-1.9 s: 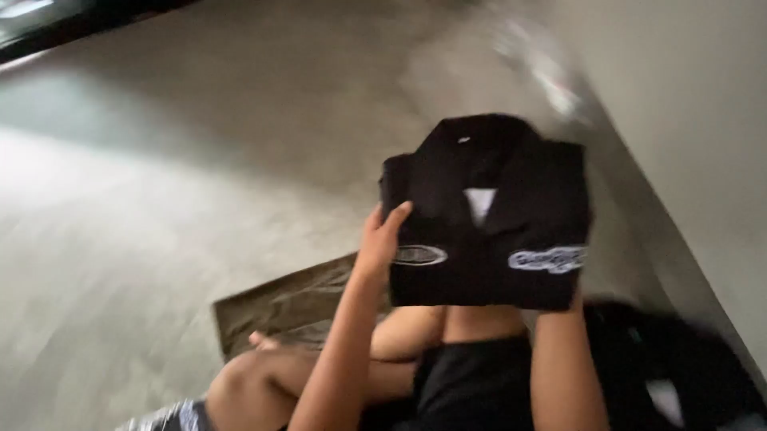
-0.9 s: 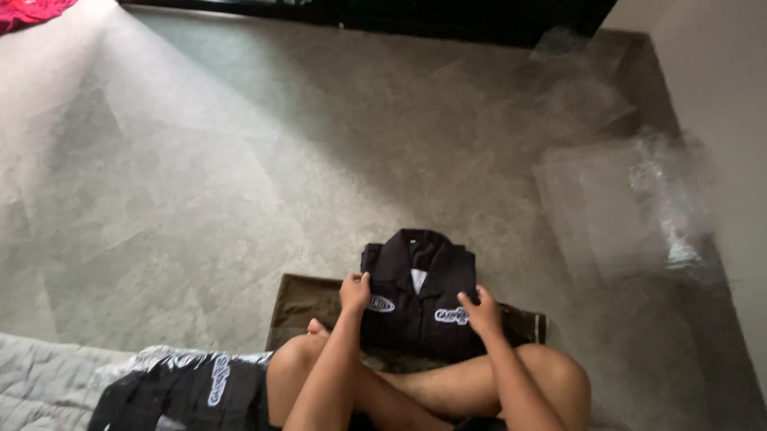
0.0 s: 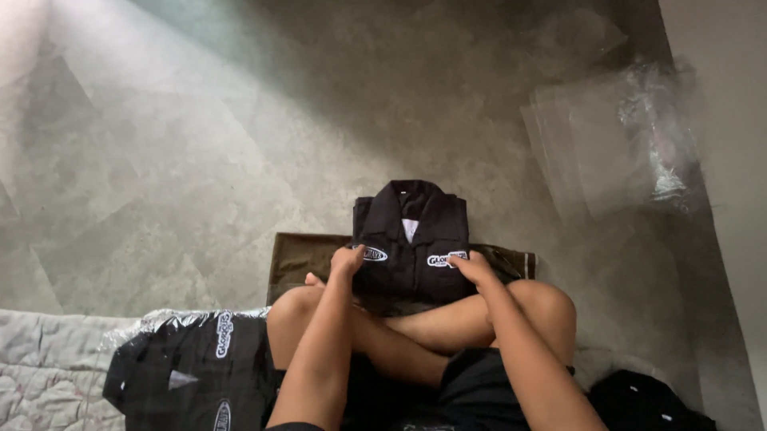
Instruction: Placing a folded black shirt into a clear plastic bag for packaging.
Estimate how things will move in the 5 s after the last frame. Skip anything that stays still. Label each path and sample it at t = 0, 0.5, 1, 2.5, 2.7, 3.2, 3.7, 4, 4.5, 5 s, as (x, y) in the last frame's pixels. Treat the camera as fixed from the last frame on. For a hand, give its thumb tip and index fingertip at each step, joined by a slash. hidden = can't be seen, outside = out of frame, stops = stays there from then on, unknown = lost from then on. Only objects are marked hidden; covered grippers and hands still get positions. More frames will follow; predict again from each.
clear plastic bag: hidden hidden hidden hidden hidden (609, 138) (609, 138) (608, 143) (586, 167) (460, 205)
left hand: (364, 248)/(353, 256) (369, 252)/(359, 253) (367, 232)/(361, 228) (438, 268)/(427, 242) (437, 267)/(427, 239) (445, 257)/(431, 238) (447, 252)/(433, 236) (445, 255)/(434, 234) (437, 266)/(428, 238) (413, 230)/(397, 209)
right hand: (446, 260)/(455, 259) (461, 250)/(479, 241) (442, 238)/(462, 220) (432, 237)/(450, 209) (442, 223)/(452, 208) (585, 205)/(588, 206) (586, 206)/(596, 200) (603, 212)/(599, 213) (548, 207)/(550, 194) (441, 274)/(428, 264)

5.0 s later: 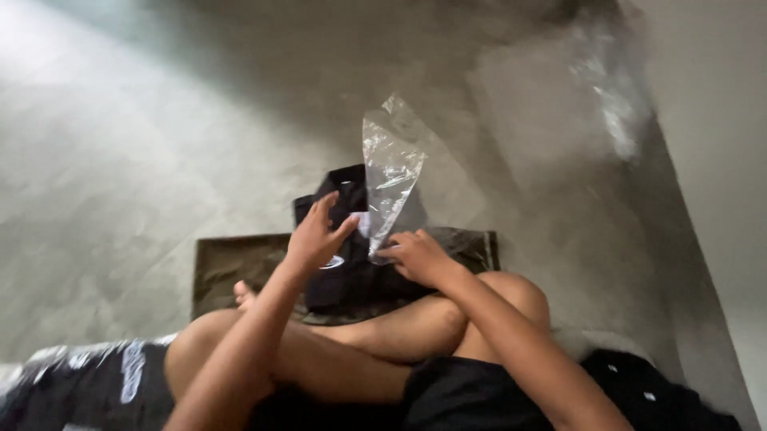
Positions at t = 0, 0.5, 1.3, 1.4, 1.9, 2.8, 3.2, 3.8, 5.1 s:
clear plastic bag: (411, 186) (375, 220) (374, 218) (374, 220) (378, 216) (385, 185) (382, 191) (382, 184) (379, 191)
left hand: (356, 217)/(338, 195) (331, 217)/(301, 214) (300, 222)/(295, 222) (297, 221)/(296, 223) (283, 217)/(286, 220) (355, 248)/(352, 251) (386, 257)/(383, 253) (308, 203)/(305, 208) (299, 220)/(303, 221)
right hand: (397, 266)/(382, 256) (376, 311)/(362, 280) (388, 288)/(384, 268) (389, 293)/(387, 264) (407, 272)/(405, 256) (386, 251)/(387, 255) (386, 249)/(382, 257) (418, 239)/(420, 237) (449, 229)/(443, 220)

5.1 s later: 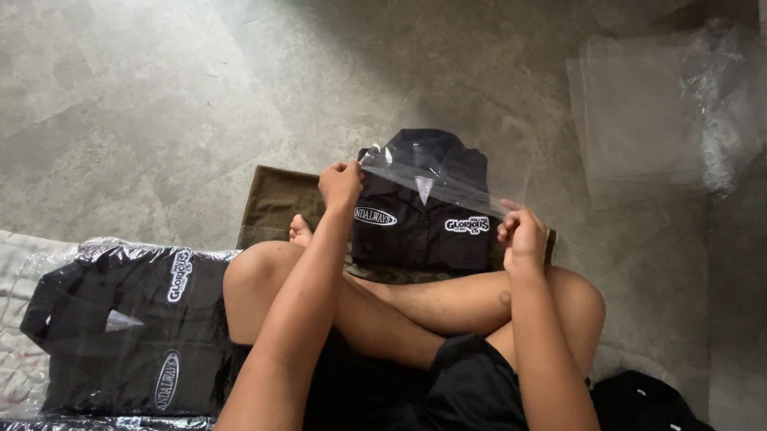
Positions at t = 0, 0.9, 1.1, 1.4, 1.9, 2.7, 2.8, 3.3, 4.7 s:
clear plastic bag: (446, 158) (474, 162) (470, 160) (420, 145) (421, 149) (426, 157) (429, 161) (430, 165) (440, 171)
left hand: (357, 170)/(358, 172) (433, 221)/(428, 227) (424, 196)/(418, 206) (400, 174)/(401, 181) (385, 168)/(393, 176) (373, 173)/(374, 185) (372, 174)/(373, 186) (374, 174)/(375, 186) (405, 192)/(398, 171)
right hand: (510, 213)/(504, 202) (443, 219)/(442, 221) (439, 225)/(439, 222) (420, 239)/(419, 232) (419, 241)/(418, 229) (511, 185)/(526, 178) (511, 194)/(518, 192) (514, 192)/(511, 196) (519, 192)/(514, 199)

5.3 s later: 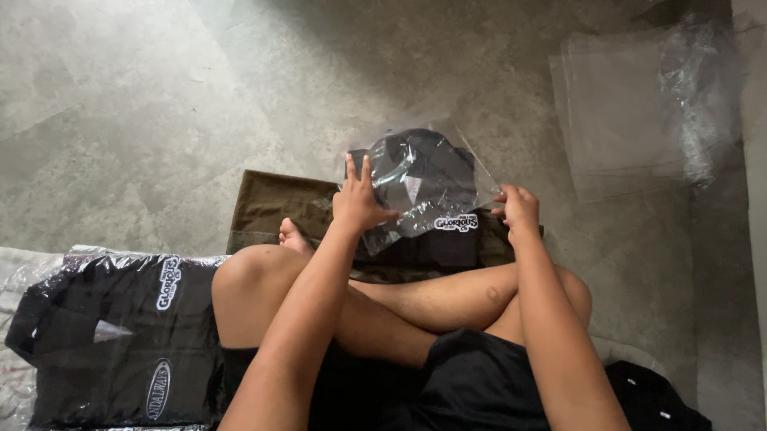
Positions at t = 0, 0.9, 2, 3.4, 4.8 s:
clear plastic bag: (422, 180) (420, 184) (370, 164) (374, 160) (387, 163)
left hand: (402, 219)/(366, 158) (383, 187)/(354, 159) (381, 210)/(371, 179) (378, 211)/(364, 179) (375, 220)/(375, 177)
right hand: (502, 190)/(501, 192) (497, 194)/(496, 193) (466, 202)/(476, 197) (449, 193)/(460, 185) (445, 202)/(455, 189)

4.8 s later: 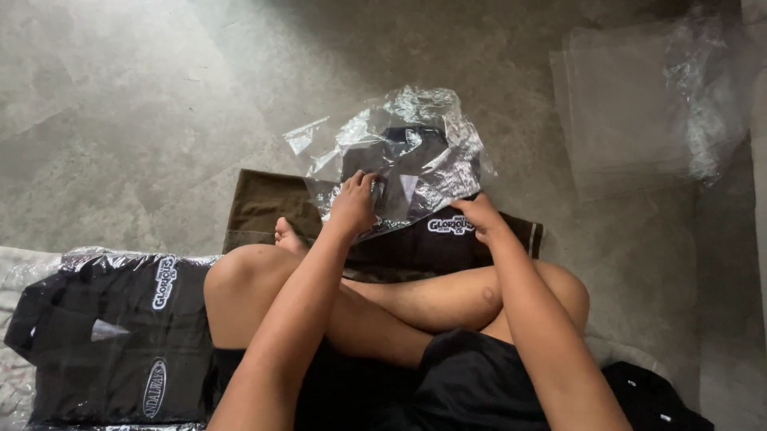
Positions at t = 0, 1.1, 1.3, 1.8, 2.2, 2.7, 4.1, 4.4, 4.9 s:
folded black collared shirt: (412, 204) (494, 176) (496, 176) (527, 171) (520, 175) (520, 174) (512, 181) (517, 195) (517, 201)
clear plastic bag: (386, 162) (347, 141) (351, 140) (374, 140) (366, 141) (357, 154) (345, 161) (345, 161) (347, 152)
left hand: (374, 220)/(374, 176) (369, 196)/(340, 175) (372, 212)/(364, 177) (353, 188)/(357, 184) (364, 190)/(365, 173) (373, 202)/(361, 183) (395, 199)/(385, 159) (395, 204)/(383, 163) (416, 232)/(410, 201)
right hand: (445, 202)/(455, 188) (548, 182)/(527, 188) (547, 183)/(526, 196) (558, 193)/(545, 196) (508, 205)/(492, 217) (439, 204)/(441, 193) (495, 140)/(509, 113) (505, 182)/(519, 156) (485, 232)/(501, 182)

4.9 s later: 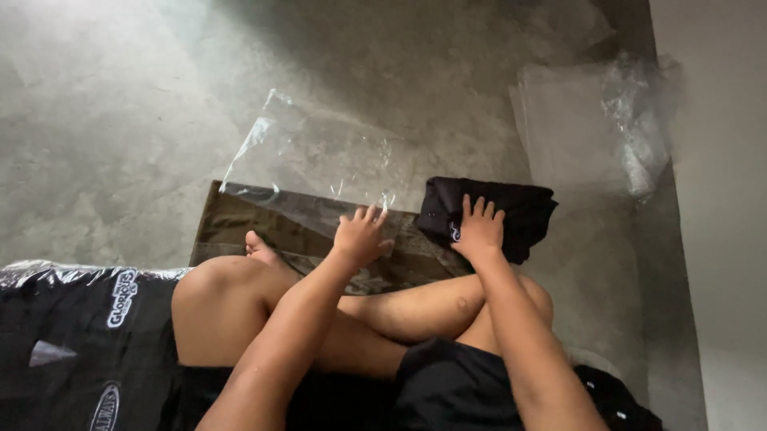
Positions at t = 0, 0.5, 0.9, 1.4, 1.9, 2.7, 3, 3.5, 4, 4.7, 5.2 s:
folded black collared shirt: (483, 215) (485, 218) (485, 213) (483, 212) (470, 191) (450, 191) (425, 203) (410, 208) (409, 199) (387, 220) (388, 229)
clear plastic bag: (321, 168) (370, 166) (374, 180) (376, 182) (368, 163) (413, 146) (391, 159) (383, 175) (414, 173) (375, 177) (347, 175)
left hand: (390, 244)/(385, 214) (385, 239)/(370, 208) (384, 244)/(367, 214) (379, 234)/(367, 209) (372, 211)/(361, 202) (382, 196)/(376, 192) (383, 194)/(379, 182) (387, 206)/(386, 200) (404, 215)/(404, 200) (383, 202)/(373, 185) (381, 205)/(362, 204)
right hand: (455, 244)/(469, 197) (451, 240)/(465, 200) (451, 218)/(466, 191) (444, 233)/(457, 192) (464, 202)/(476, 178) (430, 199)/(430, 180) (399, 201)/(399, 180) (380, 243)/(416, 183) (407, 202)/(425, 183) (369, 232)/(394, 207) (391, 229)/(394, 205)

